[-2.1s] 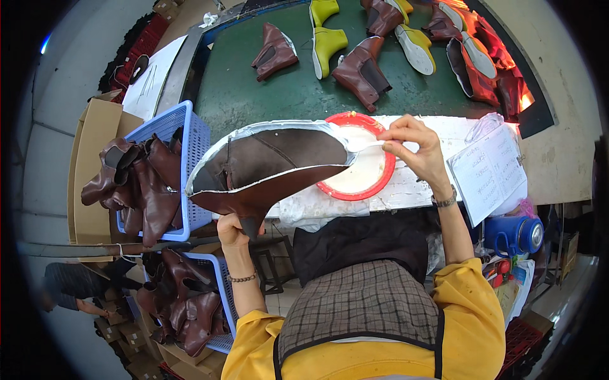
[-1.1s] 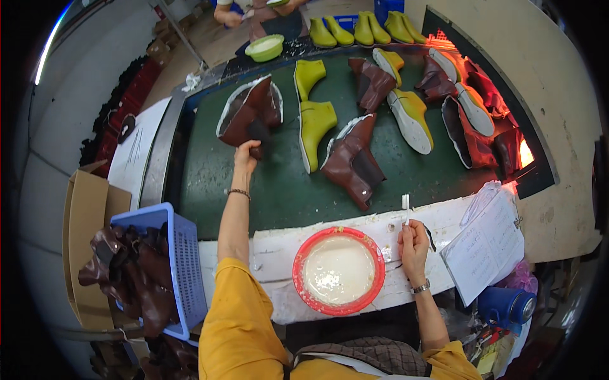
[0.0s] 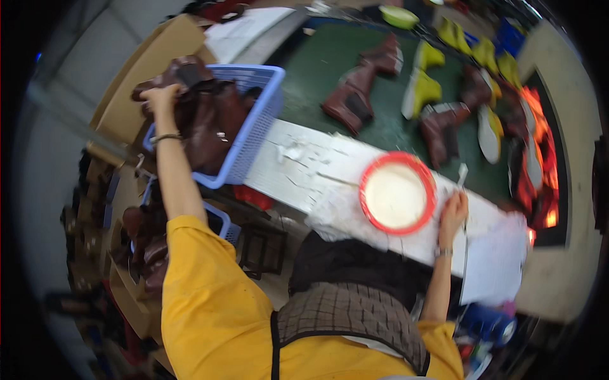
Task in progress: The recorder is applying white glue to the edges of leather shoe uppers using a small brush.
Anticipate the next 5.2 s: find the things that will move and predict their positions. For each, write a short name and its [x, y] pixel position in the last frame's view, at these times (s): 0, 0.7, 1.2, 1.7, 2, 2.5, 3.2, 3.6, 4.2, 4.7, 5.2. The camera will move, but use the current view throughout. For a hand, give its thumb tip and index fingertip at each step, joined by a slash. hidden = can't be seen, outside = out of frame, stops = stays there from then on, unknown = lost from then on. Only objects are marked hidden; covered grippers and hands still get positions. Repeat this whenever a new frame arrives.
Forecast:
white and purple toothbrush: [462, 182] [419, 199] [429, 204] [432, 203] [429, 200] [402, 194] [425, 202] [429, 203] [415, 189] [404, 196] [389, 222]
brown leather boot upper: [176, 80] [302, 180] [305, 173] [301, 165] [321, 209] [331, 207] [323, 177] [311, 168] [355, 179] [358, 173] [347, 148]
left hand: [177, 85]/[156, 93] [282, 168]/[292, 150] [306, 145]/[306, 119] [323, 149]/[306, 106] [344, 196]/[350, 179] [347, 182]/[349, 172] [327, 201]/[313, 133] [296, 210]/[305, 159] [324, 230]/[344, 200] [331, 231]/[345, 178] [329, 202]/[331, 149]
right hand: [454, 193]/[450, 194] [423, 200]/[426, 197] [435, 212]/[437, 209] [437, 214]/[440, 211] [439, 204]/[442, 199] [408, 202]/[414, 195] [432, 208]/[435, 206] [436, 210]/[439, 206] [420, 199]/[423, 192] [414, 203]/[419, 194] [402, 228]/[404, 219]

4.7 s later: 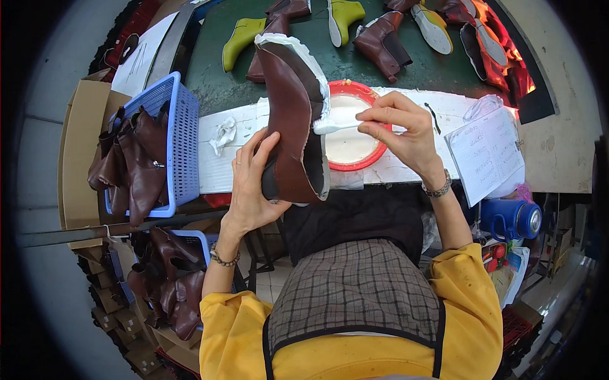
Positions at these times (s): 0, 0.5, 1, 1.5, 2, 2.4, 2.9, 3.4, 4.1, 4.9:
white and purple toothbrush: [348, 124] [346, 158] [368, 107] [367, 122] [345, 99] [329, 107] [326, 103] [392, 77] [412, 103] [405, 89]
brown leather boot upper: [293, 123] [273, 103] [254, 157] [257, 161] [280, 167] [310, 179] [316, 177] [255, 134] [214, 21] [225, 43]
left hand: [293, 193]/[275, 135] [280, 165]/[250, 114] [230, 203]/[225, 155] [238, 195]/[246, 140] [242, 205]/[260, 147] [242, 204]/[269, 145] [236, 211]/[277, 151] [210, 194]/[251, 130] [209, 36]/[199, 19] [128, 262]/[122, 270]
right hand: [365, 127]/[364, 116] [364, 159]/[360, 149] [381, 112]/[381, 106] [376, 125]/[374, 117] [359, 99]/[353, 90] [346, 105]/[342, 97] [339, 102]/[334, 93] [398, 86]/[393, 83] [410, 113]/[410, 112] [407, 96]/[405, 103]

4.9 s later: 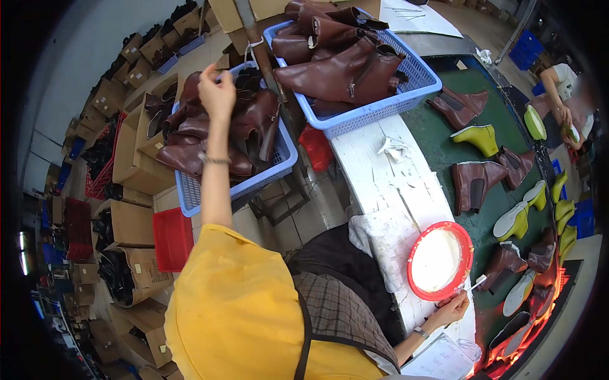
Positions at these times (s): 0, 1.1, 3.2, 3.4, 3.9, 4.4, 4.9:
white and purple toothbrush: [470, 288] [448, 280] [448, 289] [451, 285] [466, 272] [438, 280] [447, 284]
brown leather boot upper: hidden [381, 191] [406, 197] [417, 193] [440, 221] [467, 194] [413, 181]
left hand: [227, 72]/[213, 66] [373, 170]/[396, 165] [360, 200]/[401, 189] [368, 197]/[404, 196] [387, 227]/[419, 222] [424, 205]/[451, 196] [373, 173]/[384, 168]
right hand: [466, 292]/[459, 292] [450, 288]/[454, 286] [448, 297]/[449, 297] [450, 293]/[453, 291] [462, 281]/[470, 278] [436, 290]/[445, 287] [449, 292]/[453, 293]

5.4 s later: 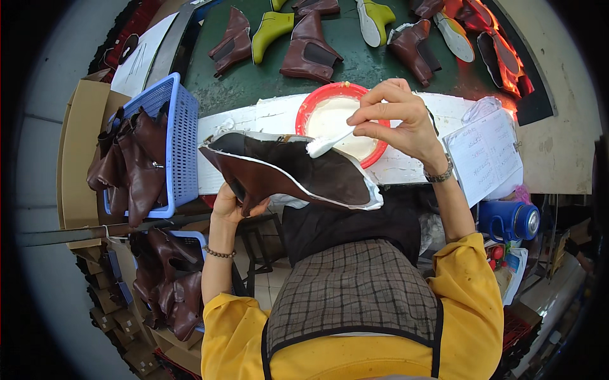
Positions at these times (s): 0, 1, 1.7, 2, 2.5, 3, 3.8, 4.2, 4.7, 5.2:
white and purple toothbrush: [341, 136] [347, 132] [378, 127] [378, 118] [372, 136] [351, 133] [355, 137] [379, 138] [356, 125] [342, 166]
brown leather boot upper: [285, 173] [285, 170] [264, 153] [284, 162] [292, 167] [327, 180] [319, 184] [305, 179] [268, 101] [250, 93]
left hand: [237, 182]/[256, 180] [239, 178]/[258, 182] [237, 191]/[246, 172] [250, 197]/[260, 175] [259, 190]/[273, 175] [284, 204]/[291, 190] [273, 210]/[284, 196] [268, 207]/[274, 192] [274, 144]/[254, 121] [266, 130]/[241, 114]
right hand: [360, 134]/[356, 121] [367, 128]/[367, 118] [389, 131]/[391, 126] [394, 124]/[397, 121] [386, 136]/[384, 124] [370, 132]/[369, 123] [371, 137]/[371, 119] [392, 140]/[392, 129] [373, 135]/[370, 118] [357, 176]/[356, 165]

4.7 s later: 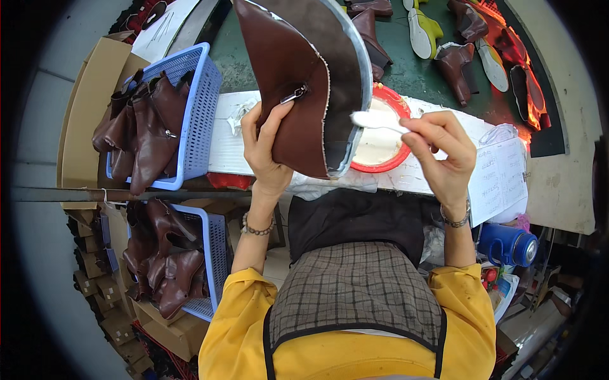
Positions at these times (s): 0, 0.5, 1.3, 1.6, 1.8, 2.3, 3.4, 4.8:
white and purple toothbrush: [392, 126] [371, 165] [420, 125] [362, 126] [353, 125] [424, 104] [417, 139] [426, 137]
brown leather boot upper: [306, 85] [290, 74] [311, 167] [332, 186] [330, 187] [293, 137] [265, 11] [269, 49]
left hand: [303, 131]/[289, 103] [298, 114]/[278, 93] [263, 191]/[269, 161] [281, 202]/[298, 180] [277, 205]/[295, 183] [253, 188]/[278, 162] [271, 38]/[271, 37] [296, 230]/[301, 233]
right hand: [406, 139]/[408, 123] [383, 177]/[384, 166] [433, 133]/[433, 130] [382, 125]/[376, 113] [374, 128]/[368, 114] [431, 111]/[429, 103] [412, 144]/[416, 139] [407, 244]/[402, 241]

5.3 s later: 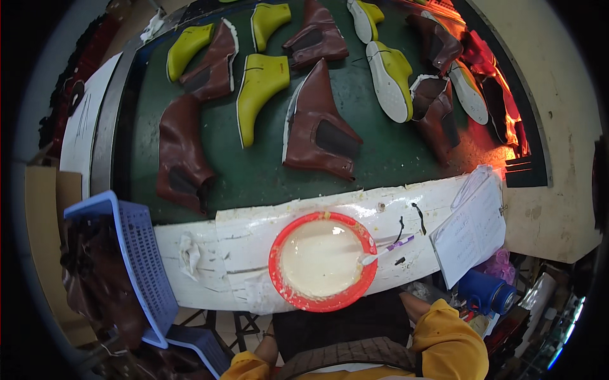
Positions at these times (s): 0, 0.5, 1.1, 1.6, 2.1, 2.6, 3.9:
white and purple toothbrush: [388, 249] [388, 249] [388, 249] [388, 249] [388, 249] [378, 233] [259, 309]
small white rag: [190, 256] [190, 256] [190, 256] [190, 256] [190, 256] [190, 256] [251, 313]
right hand: [410, 282]/[404, 281] [407, 285]/[403, 283] [407, 265]/[405, 264] [368, 251]/[369, 249] unknown

